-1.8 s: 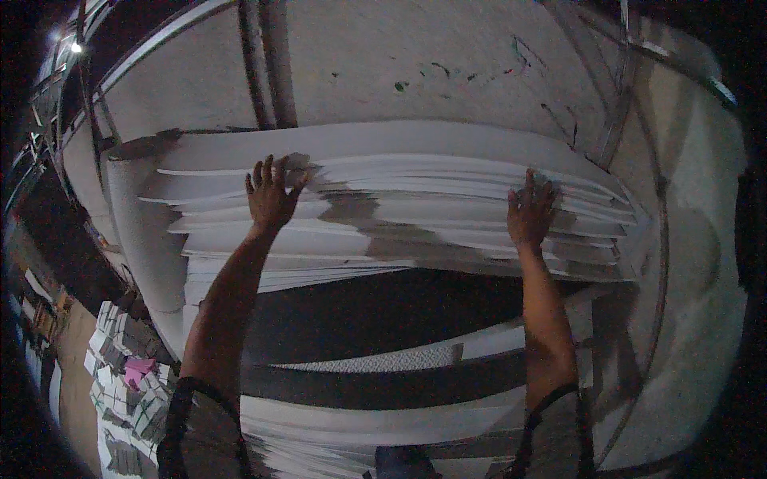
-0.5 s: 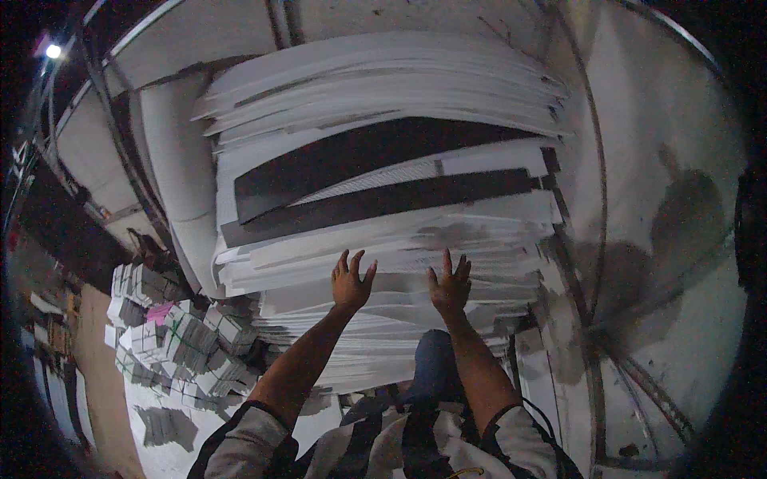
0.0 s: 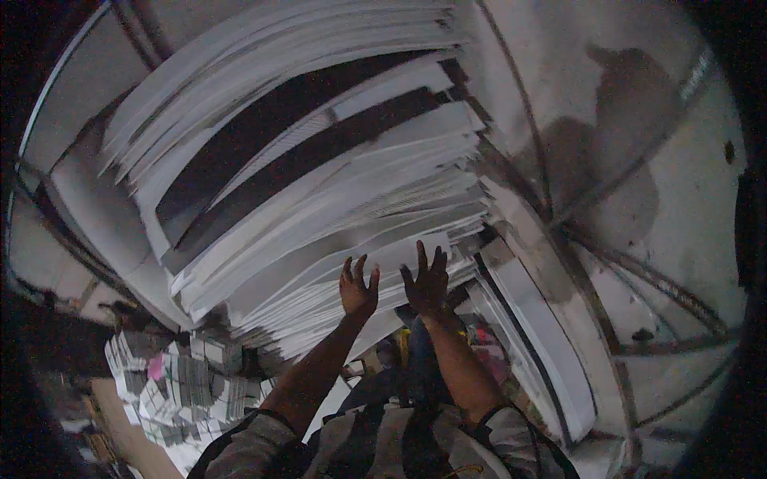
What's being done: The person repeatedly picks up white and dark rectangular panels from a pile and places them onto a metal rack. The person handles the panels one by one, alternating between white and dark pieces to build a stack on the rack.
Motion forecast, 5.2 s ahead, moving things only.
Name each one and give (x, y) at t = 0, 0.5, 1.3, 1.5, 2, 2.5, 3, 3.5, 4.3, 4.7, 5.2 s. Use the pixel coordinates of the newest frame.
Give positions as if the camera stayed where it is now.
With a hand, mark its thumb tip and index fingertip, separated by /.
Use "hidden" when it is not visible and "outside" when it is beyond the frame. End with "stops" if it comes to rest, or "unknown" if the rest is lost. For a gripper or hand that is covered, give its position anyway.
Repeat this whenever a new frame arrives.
bundle of long white panels: (544, 326) (544, 326) (544, 326) (544, 326) (544, 326) (544, 326) (543, 355) (539, 355) (546, 355) stops
left hand: (378, 270)/(364, 255) (453, 296)/(443, 276) (518, 370)/(525, 354) (523, 375)/(530, 361) (531, 361)/(527, 352) (533, 350)/(529, 343) (536, 336)/(531, 344) (527, 341)/(516, 340) (540, 343)/(532, 334) (535, 336)/(528, 333) (530, 338)/(542, 331)
right hand: (403, 267)/(423, 241) (455, 294)/(479, 276) (532, 368)/(551, 360) (539, 379)/(555, 374) (539, 383)/(547, 384) (544, 386)/(539, 384) (551, 387)/(543, 386) (555, 384)/(547, 385) (556, 387)/(551, 393) (557, 385)/(568, 374) (555, 387)/(568, 373)

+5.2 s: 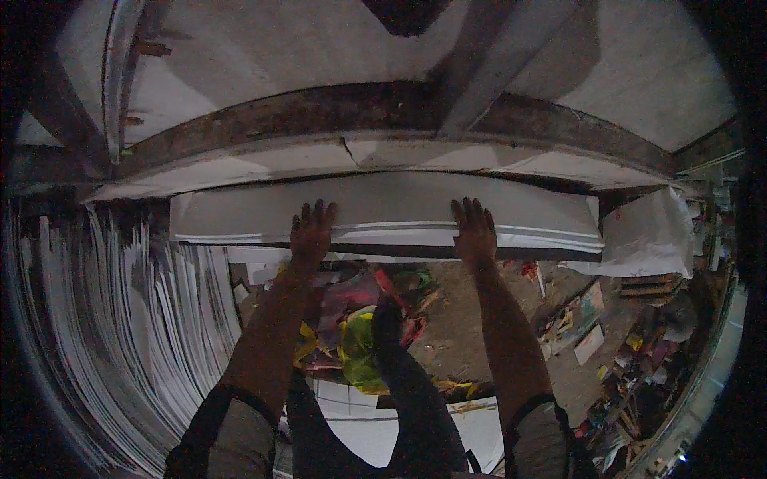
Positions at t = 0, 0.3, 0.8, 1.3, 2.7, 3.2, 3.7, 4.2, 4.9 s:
bundle of long white panels: (388, 207) (384, 213) (353, 239) (282, 337) (144, 434) (167, 443) (158, 421) (141, 410) (157, 360)
left hand: (328, 229)/(330, 204) (312, 237)/(322, 210) (285, 296)/(285, 263) (242, 420)/(228, 398) outside/(131, 471) outside/(156, 477) (165, 466)/(149, 457) (146, 454)/(127, 443) (152, 395)/(137, 385)
right hand: (460, 235)/(455, 200) (463, 253)/(460, 223) (434, 307)/(422, 277) (361, 419)/(345, 400) (120, 445)/(110, 442) (141, 451)/(133, 451) (134, 428)/(125, 430) (119, 405)/(108, 408) (136, 343)/(128, 348)

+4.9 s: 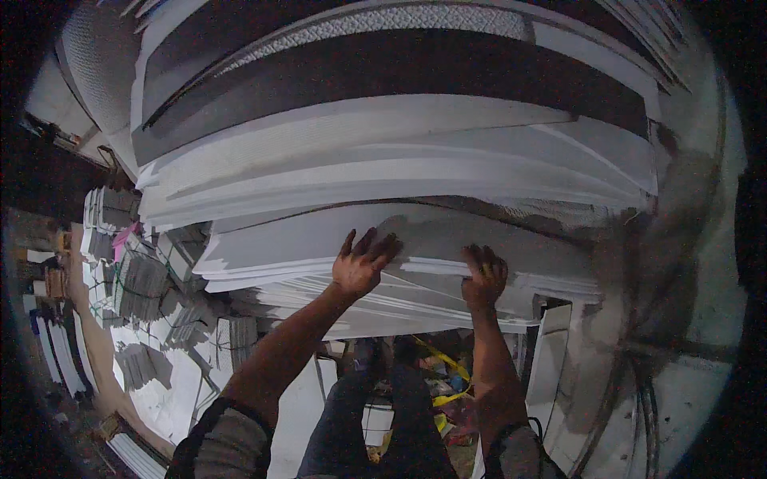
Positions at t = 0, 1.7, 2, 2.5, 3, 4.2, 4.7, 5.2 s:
bundle of long white panels: (405, 239) (416, 246) (428, 247) (436, 248) (434, 249) (458, 251) (414, 237) (421, 233)
left hand: (377, 261)/(400, 242) (350, 254)/(364, 234) (374, 261)/(394, 237) (427, 266)/(448, 242) (434, 263)/(448, 241) (428, 263)/(449, 236) (357, 251)/(373, 227) (368, 262)/(375, 225)
right hand: (476, 272)/(467, 248) (479, 286)/(478, 257) (474, 289)/(475, 256) (525, 217)/(518, 210) (524, 217)/(522, 215) (549, 259)/(553, 271) (466, 253)/(490, 237) (480, 261)/(492, 248)

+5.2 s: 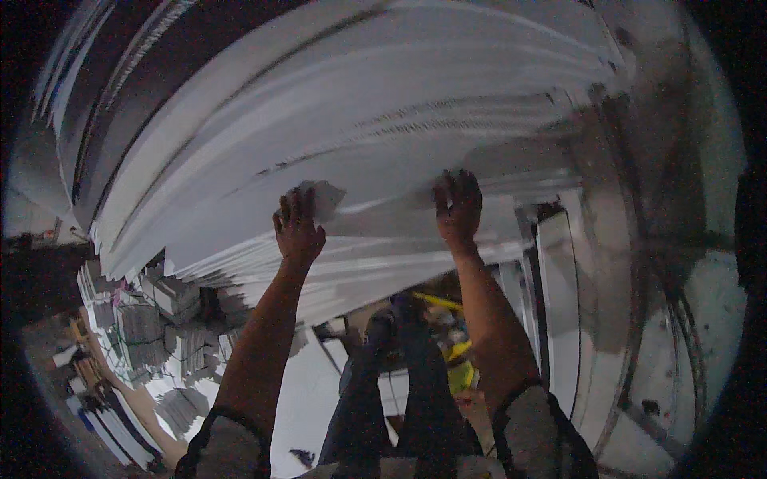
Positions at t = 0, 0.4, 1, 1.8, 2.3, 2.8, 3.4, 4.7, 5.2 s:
bundle of long white panels: (374, 180) (362, 126) stops
bundle of long white panels: (557, 305) (557, 305) (557, 305) (557, 305) (557, 305) (557, 305) (545, 355) (546, 348) (556, 359)
left hand: (320, 230)/(312, 189) (398, 299)/(396, 266) (451, 353)/(466, 333) (492, 383)/(506, 366) (520, 375)/(529, 361) (529, 364)/(531, 350) (534, 356)/(548, 351) (540, 321)/(552, 316) (548, 340)/(565, 336)
right hand: (439, 190)/(450, 172) (470, 301)/(484, 294) (486, 361)/(497, 359) (504, 391)/(509, 389) (527, 379)/(530, 376) (522, 385)/(525, 390) (535, 383)/(545, 375) (536, 395)/(553, 384) (543, 412)/(560, 400)

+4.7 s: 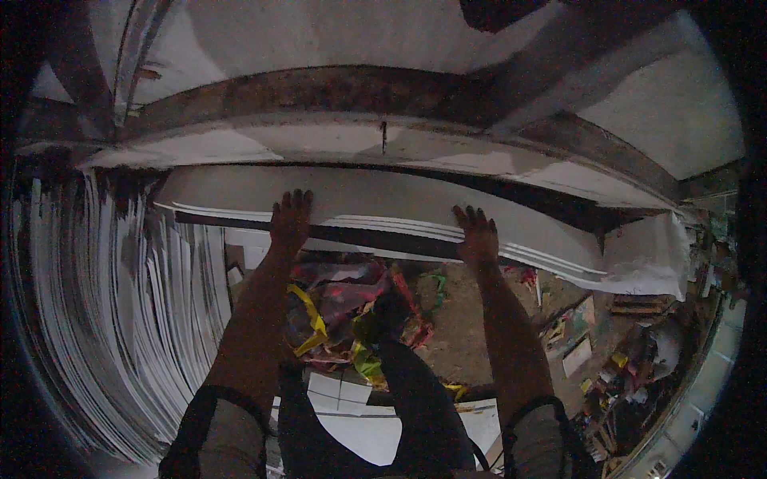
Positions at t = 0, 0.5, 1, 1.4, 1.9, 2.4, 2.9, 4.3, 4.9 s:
bundle of long white panels: (383, 201) (363, 213) (301, 219) (245, 244) (168, 308) (147, 357) (135, 366) (145, 325) (147, 323)
left hand: (303, 214)/(309, 191) (278, 244)/(287, 208) (211, 276)/(212, 233) (157, 330)/(145, 292) (141, 412)/(114, 389) (150, 434)/(130, 424) (153, 435)/(132, 427) (154, 401)/(141, 394) (152, 401)/(138, 390)
right hand: (460, 244)/(458, 209) (472, 266)/(466, 228) (455, 289)/(447, 251) (408, 311)/(390, 271) (277, 354)/(228, 320) (149, 350)/(109, 344) (106, 347)/(89, 350) (126, 291)/(111, 293) (122, 288)/(114, 285)

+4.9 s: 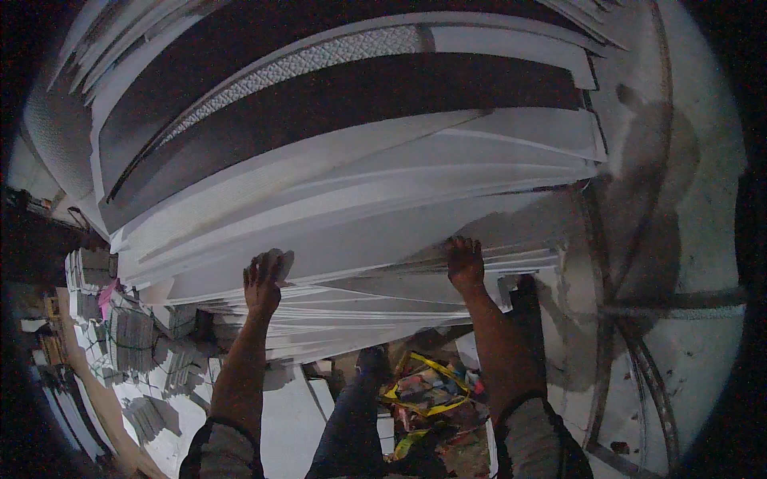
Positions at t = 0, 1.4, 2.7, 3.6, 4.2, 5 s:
bundle of long white panels: (366, 242) (353, 239) (411, 219) (411, 219) hidden hidden
long dark panel: (527, 335) (527, 335) (527, 335) (527, 335) (517, 401) (527, 399)
left hand: (273, 278)/(281, 255) (304, 291)/(293, 250) (459, 385)/(479, 372) (496, 427)/(513, 417) (503, 414)/(521, 410) (522, 421)/(533, 408)
right hand: (450, 254)/(448, 238) (405, 268)/(415, 239) (487, 391)/(512, 379) (491, 433)/(505, 429) (505, 430)/(518, 428) (507, 423)/(514, 421)

